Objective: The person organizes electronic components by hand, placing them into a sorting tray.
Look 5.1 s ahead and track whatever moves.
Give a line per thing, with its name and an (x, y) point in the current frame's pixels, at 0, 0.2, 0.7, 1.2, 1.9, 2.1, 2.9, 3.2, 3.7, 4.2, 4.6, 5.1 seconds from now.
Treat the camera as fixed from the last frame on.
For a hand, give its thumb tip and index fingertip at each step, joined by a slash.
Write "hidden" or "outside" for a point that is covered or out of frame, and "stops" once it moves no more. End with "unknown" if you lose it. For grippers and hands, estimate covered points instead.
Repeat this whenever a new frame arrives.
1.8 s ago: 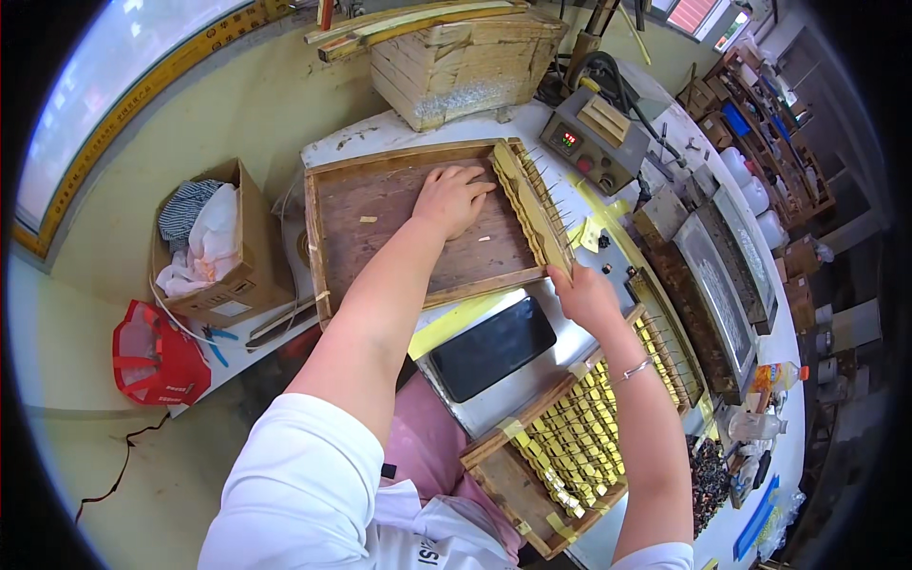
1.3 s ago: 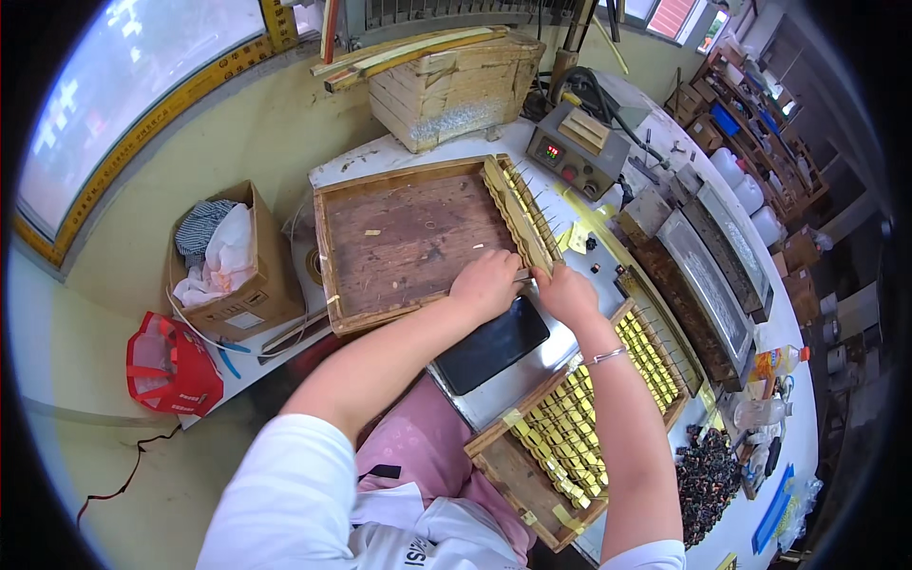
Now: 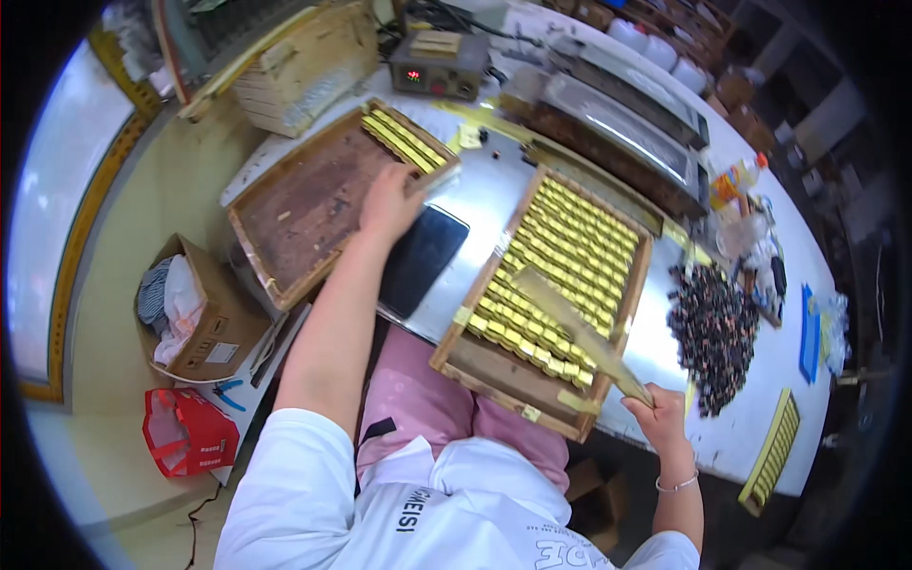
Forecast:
flat yellow-taped holder stick: (584, 335) (552, 384) (565, 359) (569, 374) (602, 395) (607, 395) (607, 396) (607, 395) (582, 386) (579, 383) (591, 385) (588, 380)
row of yellow wired components: (529, 352) (529, 352) (533, 367) (529, 376) (554, 397) (557, 398) (555, 397) (548, 393) (526, 382) (517, 377) (527, 381) (531, 380)
left hand: (421, 193)/(412, 169) (440, 193)/(431, 180) (448, 195)/(440, 184) (475, 215)/(471, 197) (581, 398)/(632, 353) (584, 398)/(641, 354) (587, 393)/(641, 367) (581, 396)/(629, 347) (554, 375)/(569, 336) (521, 349)/(539, 324) (550, 356)/(559, 350) (511, 306)/(513, 298)
right hand: (624, 400)/(638, 404) (610, 420)/(628, 415) (616, 399)/(636, 395) (619, 412)/(645, 415) (616, 414)/(639, 388) (621, 415)/(639, 395) (618, 412)/(619, 394) (620, 411)/(627, 390) (589, 390)/(595, 370) (596, 371)/(593, 363) (642, 360)/(630, 354) (635, 404)/(648, 396)

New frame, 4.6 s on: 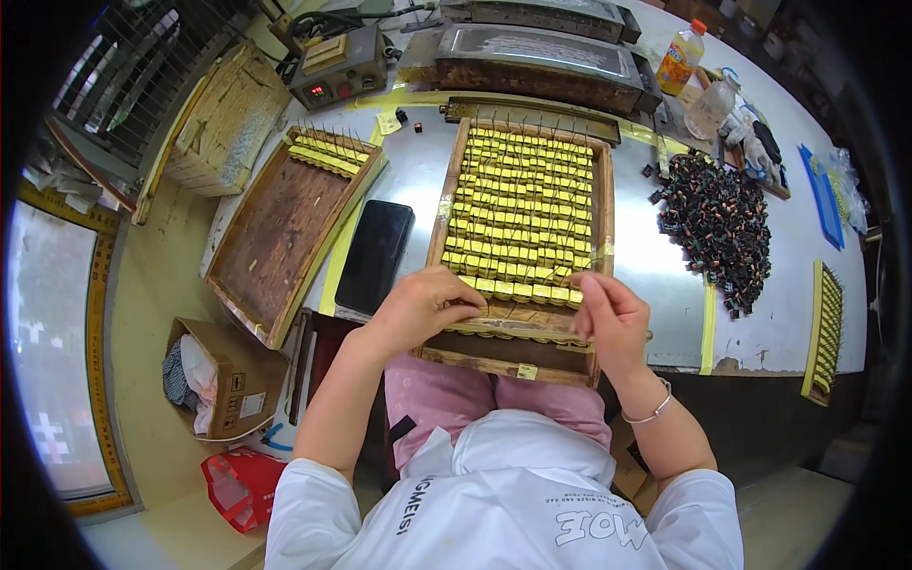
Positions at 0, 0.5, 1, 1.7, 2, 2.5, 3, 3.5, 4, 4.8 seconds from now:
flat yellow-taped holder stick: (530, 331) (537, 323) (531, 317) (502, 304) (502, 302) (478, 306) (492, 300) (478, 339) (470, 356) (486, 373)
row of yellow wired components: (510, 336) (521, 330) (519, 341) (487, 330) (487, 329) (461, 328) (474, 325) (462, 360) (457, 373) (461, 386)
left hand: (472, 312)/(480, 302) (407, 275)/(407, 266) (430, 326)/(433, 316) (488, 339)/(482, 309) (490, 332)/(485, 308) (556, 367)/(554, 349) (534, 356)/(533, 336) (509, 375)/(506, 361) (474, 381)/(475, 368) (487, 399)/(485, 368)
right hand: (585, 283)/(570, 280) (607, 336)/(621, 321) (606, 335)/(624, 338) (589, 328)/(603, 337) (584, 329)/(600, 335) (564, 335)/(584, 334) (578, 336)/(597, 335) (558, 354)/(581, 358) (551, 367)/(575, 358) (500, 383)/(495, 334)

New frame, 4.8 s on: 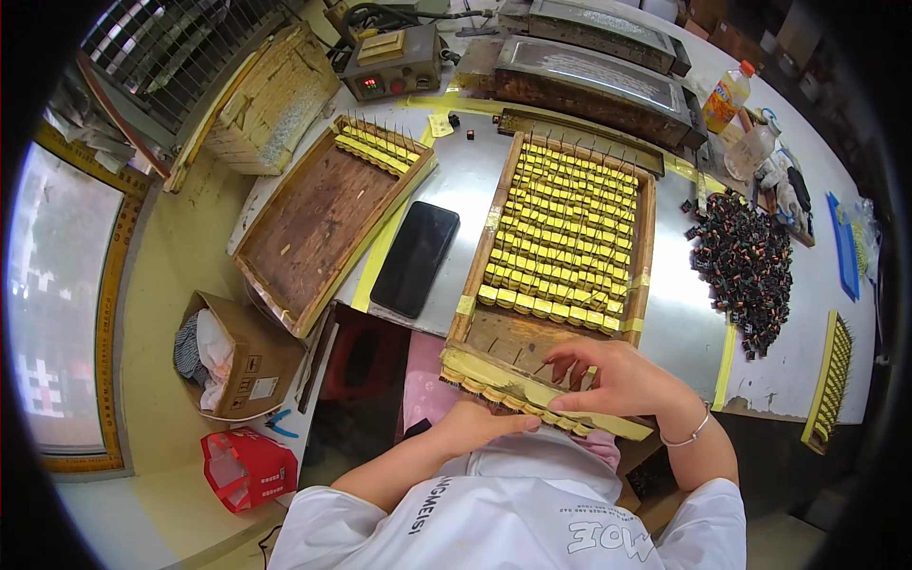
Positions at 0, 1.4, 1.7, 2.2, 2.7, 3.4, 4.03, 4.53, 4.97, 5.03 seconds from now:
flat yellow-taped holder stick: (539, 395) (539, 90) (543, 77) (552, 53) (564, 30) (557, 93) (558, 20) (562, 30) hidden hidden
row of yellow wired components: (513, 405) (535, 96) (542, 84) (553, 63) (564, 38) (555, 99) (558, 28) (562, 38) hidden hidden
left hand: (536, 419)/(532, 389) (519, 277)/(522, 265) (519, 276)/(522, 264) (524, 281)/(525, 270) (526, 272)/(529, 263) (523, 272)/(526, 261) (525, 268)/(527, 256) (521, 270)/(524, 254) unknown
right hand: (557, 407)/(554, 359) (571, 97)/(568, 89) unknown

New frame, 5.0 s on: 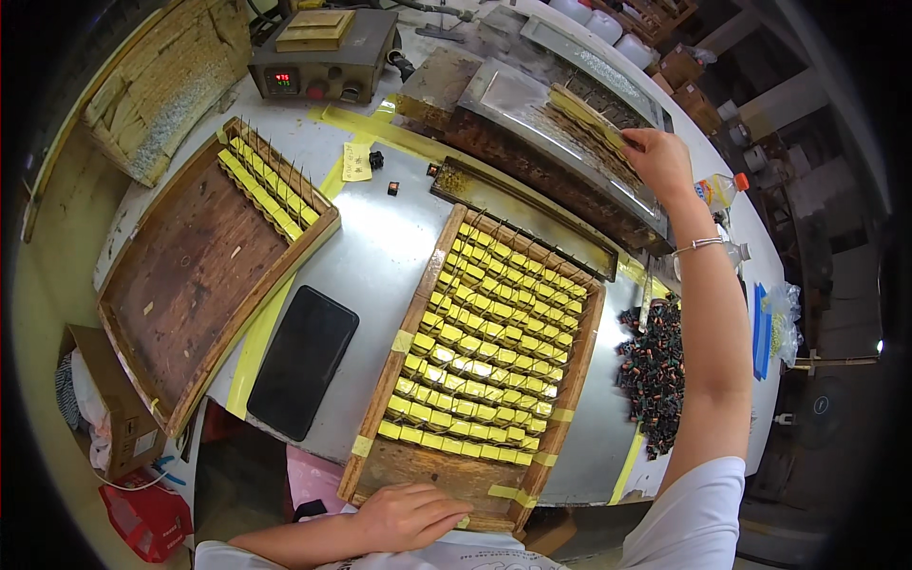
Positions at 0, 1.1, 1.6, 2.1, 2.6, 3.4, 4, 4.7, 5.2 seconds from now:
flat yellow-taped holder stick: hidden (626, 352) (722, 404) (709, 290) (684, 162) (667, 163) (694, 213) (154, 397) (106, 305)
row of yellow wired components: hidden (536, 284) (592, 281) (611, 216) (622, 123) (618, 132) (597, 139) (308, 219) (239, 209)

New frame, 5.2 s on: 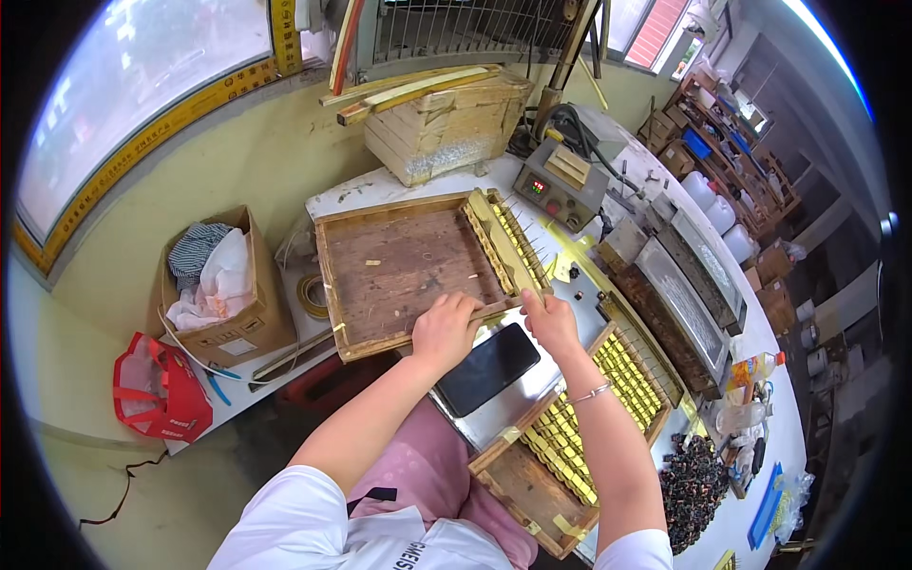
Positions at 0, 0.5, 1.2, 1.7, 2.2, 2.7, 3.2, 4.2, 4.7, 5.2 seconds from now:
flat yellow-taped holder stick: (506, 244) (508, 255) (570, 344) (646, 467) (642, 486) (614, 508) (615, 483) (625, 526) stops
row of yellow wired components: (559, 470) (559, 470) (559, 470) (559, 470) (559, 470) (559, 470) (568, 479) (588, 520) (598, 526) (613, 531)
left hand: (480, 322)/(477, 310) (503, 314)/(502, 297) (531, 316)/(523, 304) (554, 325)/(548, 303) (551, 320)/(556, 309) (560, 325)/(562, 313) (560, 336)/(559, 329) (607, 513)/(615, 497) (616, 501)/(619, 495) (603, 448)/(604, 449)
right hand: (524, 292)/(526, 317) (526, 304)/(538, 316) (590, 398)/(604, 414) (645, 526)/(646, 537) (640, 543)/(636, 554) (634, 544)/(640, 550) (635, 519)/(646, 520) (635, 538)/(651, 529) (627, 527)/(630, 520) (674, 525)/(666, 517)

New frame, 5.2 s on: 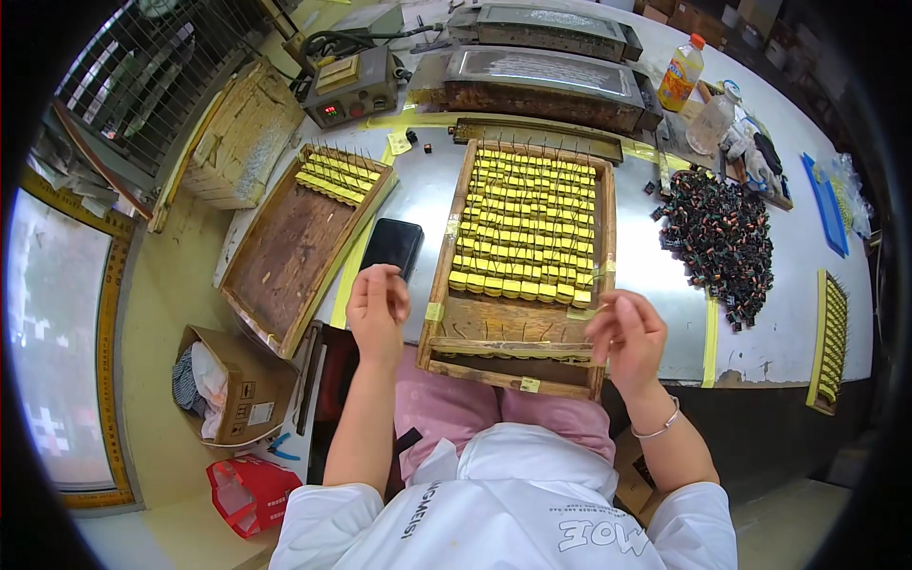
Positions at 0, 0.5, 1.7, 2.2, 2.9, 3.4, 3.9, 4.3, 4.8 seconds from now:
flat yellow-taped holder stick: (524, 349) (535, 344) (522, 331) (501, 334) (503, 314) (488, 313) (493, 307) (510, 302) (494, 269)
row of yellow wired components: (510, 358) (521, 352) (512, 351) (499, 354) (489, 336) (475, 335) (478, 327) (495, 319) (470, 255)
left hand: (383, 272)/(399, 271) (455, 328)/(460, 319) (434, 333)/(438, 324) (431, 339)/(439, 330) (478, 336)/(478, 321) (542, 374)/(544, 347) (547, 364)/(550, 343) (529, 338)/(514, 301) (524, 282)/(521, 250)
right hand: (621, 300)/(600, 296) (602, 345)/(607, 328) (594, 346)/(612, 344) (580, 347)/(598, 342) (586, 339)/(600, 337) (572, 342)/(588, 340) (579, 347)/(597, 339) (589, 331)/(606, 320) (530, 281)/(518, 253)

